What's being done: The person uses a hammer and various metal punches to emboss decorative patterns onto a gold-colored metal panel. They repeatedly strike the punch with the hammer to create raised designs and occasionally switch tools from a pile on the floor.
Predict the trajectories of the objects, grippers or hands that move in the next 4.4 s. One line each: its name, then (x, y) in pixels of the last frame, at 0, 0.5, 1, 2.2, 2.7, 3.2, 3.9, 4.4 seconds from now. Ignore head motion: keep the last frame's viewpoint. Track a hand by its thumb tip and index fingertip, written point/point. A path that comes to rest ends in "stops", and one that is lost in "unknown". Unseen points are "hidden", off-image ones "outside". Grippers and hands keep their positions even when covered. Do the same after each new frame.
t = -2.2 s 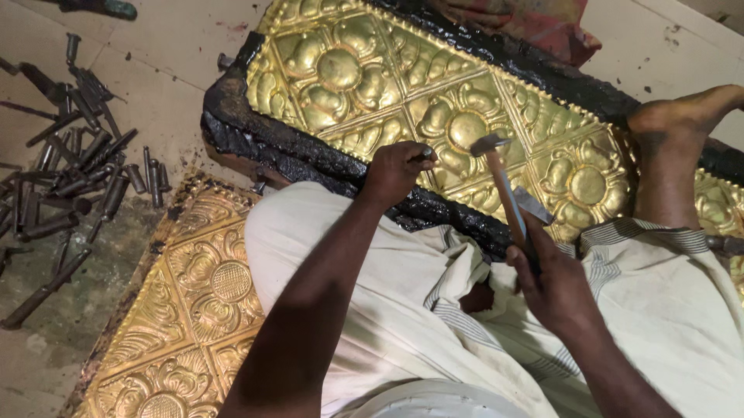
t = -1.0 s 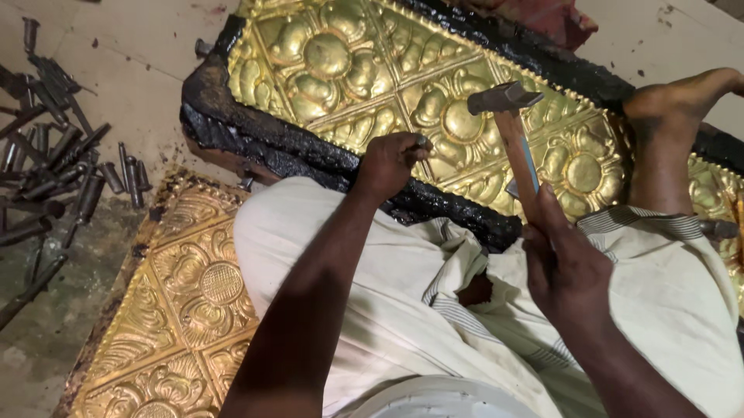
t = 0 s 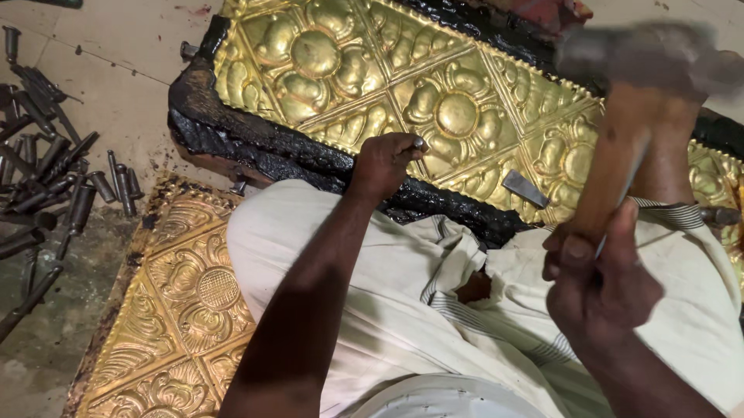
wooden-handled hammer: (618, 151) (477, 173) (472, 161) (509, 155) (478, 169) (529, 153) (497, 162) (581, 173)
right hand: (553, 230)/(576, 186) (499, 234)/(500, 189) (509, 235)/(507, 190) (526, 237)/(544, 184) (505, 235)/(504, 180) (533, 242)/(551, 200) (517, 241)/(525, 200) (537, 230)/(554, 196)

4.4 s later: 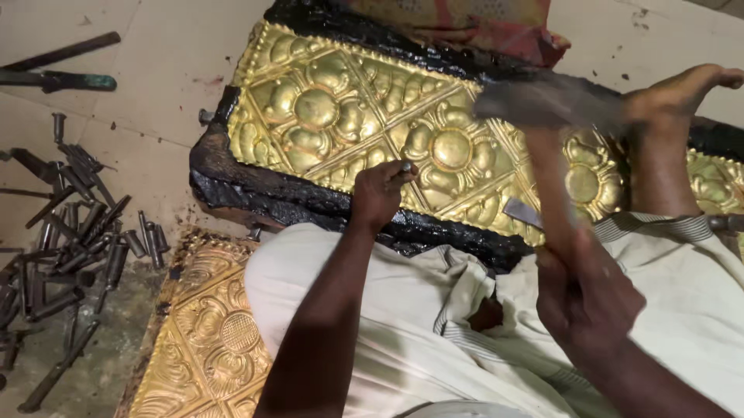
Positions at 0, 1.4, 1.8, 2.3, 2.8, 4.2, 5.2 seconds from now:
wooden-handled hammer: (550, 174) (538, 187) (519, 186) (453, 182) (498, 154) (469, 152) (442, 169)
small steel punch: (405, 168) (403, 165) (401, 166) (402, 165) (402, 157) stops
left hand: (406, 169)/(416, 166) (406, 172)/(412, 168) (402, 169)/(410, 166) (404, 164)/(406, 163) (404, 160)/(408, 163) (401, 159)/(402, 154) (401, 159)/(401, 154)
right hand: (520, 233)/(526, 198) (527, 243)/(543, 205) (518, 236)/(527, 195) (495, 246)/(486, 201) (522, 241)/(529, 197) (497, 218)/(496, 165) (485, 239)/(471, 183)

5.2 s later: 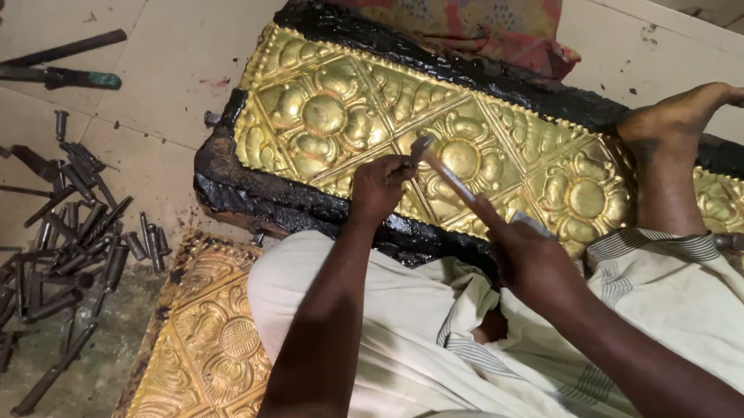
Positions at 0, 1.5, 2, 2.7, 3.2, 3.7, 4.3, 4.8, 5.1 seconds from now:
wooden-handled hammer: (455, 182) (476, 183) (494, 194) (470, 212) (476, 157) (462, 171) (507, 152) (558, 155) (473, 160)
small steel punch: (407, 164) (400, 162) (373, 144) (386, 146) (397, 166) (400, 163) (397, 159) stops
left hand: (411, 169)/(411, 164) (406, 168)/(405, 162) (373, 141)/(368, 125) (397, 151)/(394, 143) (398, 161)/(410, 156) (407, 166)/(407, 159) (407, 165)/(405, 160) (405, 164)/(404, 160) (401, 158)/(403, 151)
right hand: (495, 253)/(484, 198) (500, 245)/(502, 192) (506, 254)/(515, 218) (485, 249)/(482, 230) (514, 231)/(511, 178) (509, 252)/(489, 191) (537, 248)/(552, 200) (544, 236)/(575, 201) (510, 242)/(509, 191)

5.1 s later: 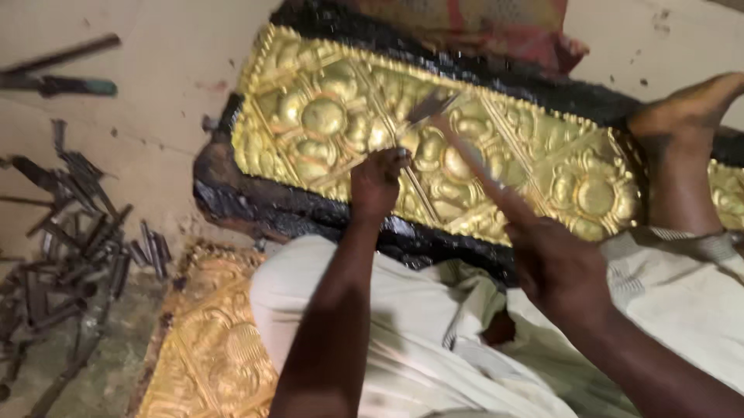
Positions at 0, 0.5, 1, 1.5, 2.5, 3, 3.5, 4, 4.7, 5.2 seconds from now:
wooden-handled hammer: (473, 160) (557, 150) (504, 146) (612, 102) (538, 156) (462, 171) (455, 172) (522, 117) (502, 135) (483, 113)
small steel punch: (400, 156) (397, 155) (394, 147) (397, 155) (395, 158) (394, 156) (393, 157) (394, 158) (384, 141) (393, 154)
left hand: (402, 160)/(403, 153) (400, 160)/(405, 154) (402, 153)/(399, 146) (404, 161)/(406, 153) (400, 163)/(403, 157) (401, 161)/(403, 160) (400, 161)/(399, 155) (402, 160)/(404, 156) (389, 144)/(391, 136) (398, 158)/(404, 153)
right hand: (512, 241)/(510, 191) (546, 226)/(575, 188) (521, 226)/(539, 176) (581, 207)/(624, 158) (521, 224)/(523, 191) (502, 234)/(488, 189) (496, 233)/(487, 198) (549, 219)/(573, 164) (526, 207)/(536, 152) (525, 211)/(529, 158)

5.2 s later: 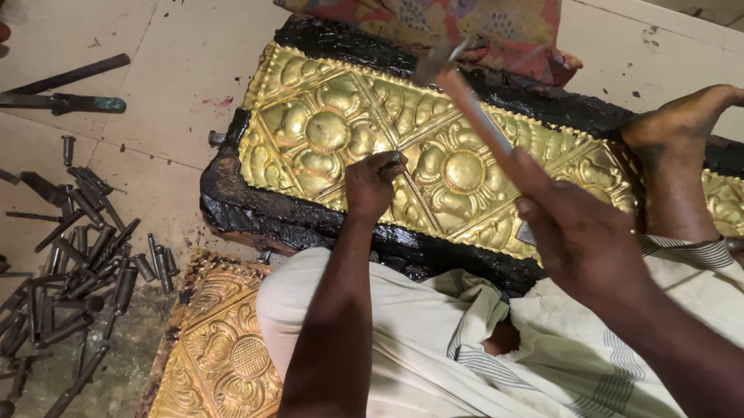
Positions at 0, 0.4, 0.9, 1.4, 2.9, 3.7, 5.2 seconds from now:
wooden-handled hammer: (480, 120) (442, 170) (448, 161) (478, 138) (443, 173) (475, 122) (471, 134)
right hand: (524, 215)/(526, 162) (500, 241)/(469, 182) (499, 236)/(471, 178) (525, 227)/(530, 188) (507, 236)/(490, 202) (515, 207)/(517, 152) (517, 208)/(518, 167)

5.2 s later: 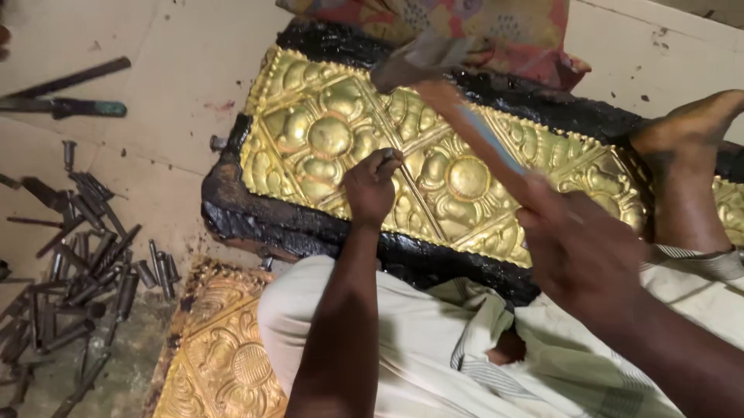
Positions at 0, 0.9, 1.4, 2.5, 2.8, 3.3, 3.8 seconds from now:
wooden-handled hammer: (479, 137) (548, 131) (462, 155) (626, 260) (578, 294) (566, 277) (551, 273)
small steel punch: (388, 157) (388, 155) (389, 153) (446, 202) (493, 223) (501, 221) (502, 223)
left hand: (400, 156)/(400, 154) (396, 155)/(398, 152) (396, 158)/(400, 152) (456, 210)/(455, 200) (493, 229)/(495, 220) (501, 226)/(506, 217) (500, 226)/(506, 219)
right hand: (525, 212)/(527, 171) (515, 219)/(512, 182) (495, 229)/(488, 203) (598, 299)/(586, 291) (571, 335)/(568, 317) (555, 317)/(566, 291) (558, 321)/(563, 295)

